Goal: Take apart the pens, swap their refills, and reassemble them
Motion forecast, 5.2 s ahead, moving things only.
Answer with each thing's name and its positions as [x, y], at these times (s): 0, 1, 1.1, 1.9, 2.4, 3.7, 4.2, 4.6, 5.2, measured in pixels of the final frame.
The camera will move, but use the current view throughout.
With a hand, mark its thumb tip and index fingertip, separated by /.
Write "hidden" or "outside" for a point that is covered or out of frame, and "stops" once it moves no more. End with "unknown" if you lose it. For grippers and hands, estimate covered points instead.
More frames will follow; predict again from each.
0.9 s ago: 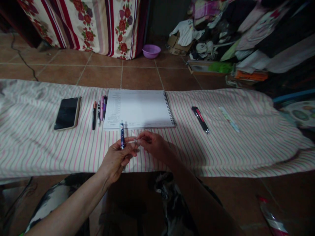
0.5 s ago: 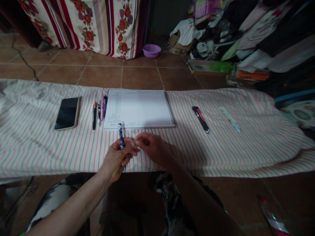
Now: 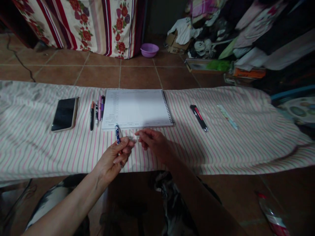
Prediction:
blue patterned pen barrel: [118, 136] [117, 137] [117, 137] [117, 137] [117, 137] [118, 138] [103, 134] [101, 134] [86, 131]
left hand: [126, 142]/[127, 141] [131, 141]/[129, 141] [131, 141]/[129, 141] [131, 141]/[129, 141] [130, 141]/[129, 141] [121, 140]/[126, 140] [106, 136]/[109, 133] [105, 135]/[109, 133] [92, 132]/[96, 130]
right hand: [139, 133]/[136, 136] [135, 139]/[134, 138] [135, 139]/[135, 138] [136, 139]/[135, 138] [135, 140]/[134, 138] [143, 133]/[142, 135] [117, 149]/[120, 152] [113, 151]/[119, 153] [123, 148]/[123, 150]

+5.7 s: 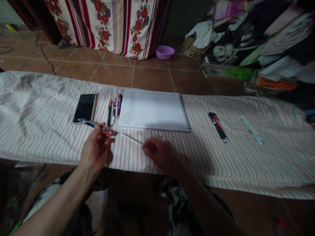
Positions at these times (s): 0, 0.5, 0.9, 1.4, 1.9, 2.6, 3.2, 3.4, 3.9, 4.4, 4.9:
blue patterned pen barrel: [94, 125] [105, 128] [105, 129] [103, 130] [103, 130] [103, 130] [102, 130] [103, 130] stops
thin white pen refill: [132, 139] [131, 141] [131, 140] [130, 140] [128, 139] [127, 139] [125, 138] stops
left hand: [101, 125]/[105, 125] [116, 129]/[118, 129] [113, 129]/[115, 132] [111, 130]/[113, 132] [113, 130]/[113, 129] [113, 130]/[113, 130] [112, 130]/[112, 131] [111, 130]/[112, 131] [113, 131]/[111, 131] [109, 131]/[110, 132] [109, 132]/[110, 132]
right hand: [144, 148]/[144, 149] [141, 148]/[143, 149] [142, 147]/[142, 147] [143, 150]/[141, 147] [141, 149]/[136, 148] [135, 149]/[134, 148] [132, 146]/[131, 147] [131, 146]/[130, 147] [131, 146]/[129, 147] [133, 146]/[131, 146] [132, 144]/[129, 143]

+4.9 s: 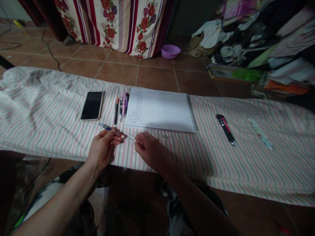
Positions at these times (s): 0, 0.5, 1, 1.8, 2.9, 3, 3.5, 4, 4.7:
blue patterned pen barrel: [112, 130] [111, 130] [112, 130] [116, 134] [125, 134] [125, 134] [123, 133] [122, 131] [126, 133]
thin white pen refill: [131, 137] [130, 137] [130, 137] hidden hidden hidden hidden [127, 146] hidden
left hand: [117, 130]/[118, 130] [117, 131]/[118, 130] [117, 131]/[118, 131] [119, 138]/[119, 135] [135, 139]/[134, 136] [134, 138]/[133, 137] [128, 136]/[129, 136] [132, 136]/[131, 133] [136, 138]/[135, 135]
right hand: [139, 143]/[136, 142] [135, 142]/[135, 142] [134, 143]/[134, 143] [136, 141]/[136, 142] [138, 139]/[135, 139] [137, 139]/[135, 139] [140, 134]/[139, 133] [138, 137]/[138, 135] [137, 139]/[136, 137]

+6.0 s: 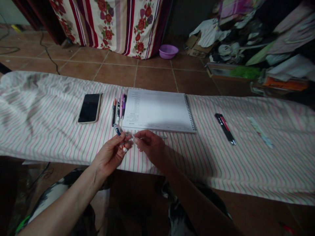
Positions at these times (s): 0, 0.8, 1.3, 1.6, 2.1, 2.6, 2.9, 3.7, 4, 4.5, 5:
left hand: [125, 137]/[126, 135] [125, 136]/[126, 135] [126, 137]/[127, 135] [127, 137]/[127, 135] [127, 136]/[128, 134] [127, 136]/[128, 135] [128, 136]/[129, 136] [131, 138]/[132, 136] stops
right hand: [135, 140]/[135, 138] [136, 138]/[135, 138] [137, 139]/[136, 136] [139, 138]/[136, 137] [139, 139]/[136, 131] [140, 138]/[137, 131] [139, 138]/[137, 132] [137, 139]/[135, 134] [137, 139]/[135, 135] [137, 139]/[134, 136] [137, 139]/[136, 141]

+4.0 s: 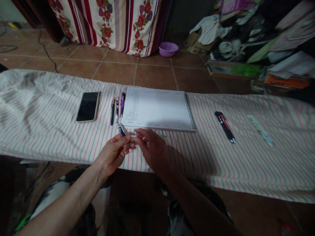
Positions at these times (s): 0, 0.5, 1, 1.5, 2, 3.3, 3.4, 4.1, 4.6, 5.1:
left hand: [131, 137]/[131, 135] [129, 136]/[130, 136] [131, 137]/[130, 135] [129, 136]/[129, 134] [130, 137]/[130, 136] [131, 137]/[131, 136] [132, 137]/[131, 136] [123, 133]/[126, 131] [123, 134]/[126, 130] [126, 133]/[129, 130]
right hand: [136, 138]/[134, 133] [136, 138]/[132, 135] [136, 138]/[135, 140] [135, 138]/[134, 131] [136, 137]/[135, 137] [135, 138]/[134, 134] [135, 137]/[134, 136] [142, 136]/[140, 135] [140, 139]/[139, 139] [140, 139]/[137, 137]

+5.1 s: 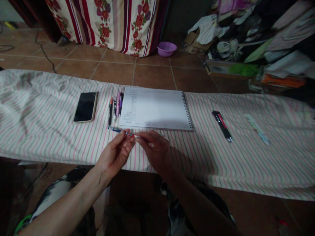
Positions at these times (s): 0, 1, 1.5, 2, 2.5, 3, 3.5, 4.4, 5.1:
blue patterned pen barrel: [121, 131] [122, 133] [115, 133] [113, 133] [114, 133] [116, 133] [118, 134] [116, 134] [114, 132]
thin white pen refill: [136, 136] [139, 141] [133, 139] [132, 138] [141, 128] [159, 122] [150, 132] [141, 135] [137, 133]
left hand: [124, 133]/[126, 130] [124, 135]/[126, 132] [116, 134]/[118, 132] [113, 135]/[114, 133] [114, 135]/[115, 132] [116, 135]/[117, 132] [118, 136]/[118, 133] [118, 135]/[118, 132] [116, 134]/[117, 132]
right hand: [137, 139]/[135, 137] [143, 135]/[142, 130] [141, 142]/[139, 142] [141, 141]/[141, 143] [147, 136]/[141, 135] [166, 125]/[165, 120] [163, 130]/[159, 129] [155, 137]/[150, 133] [150, 135]/[146, 132]

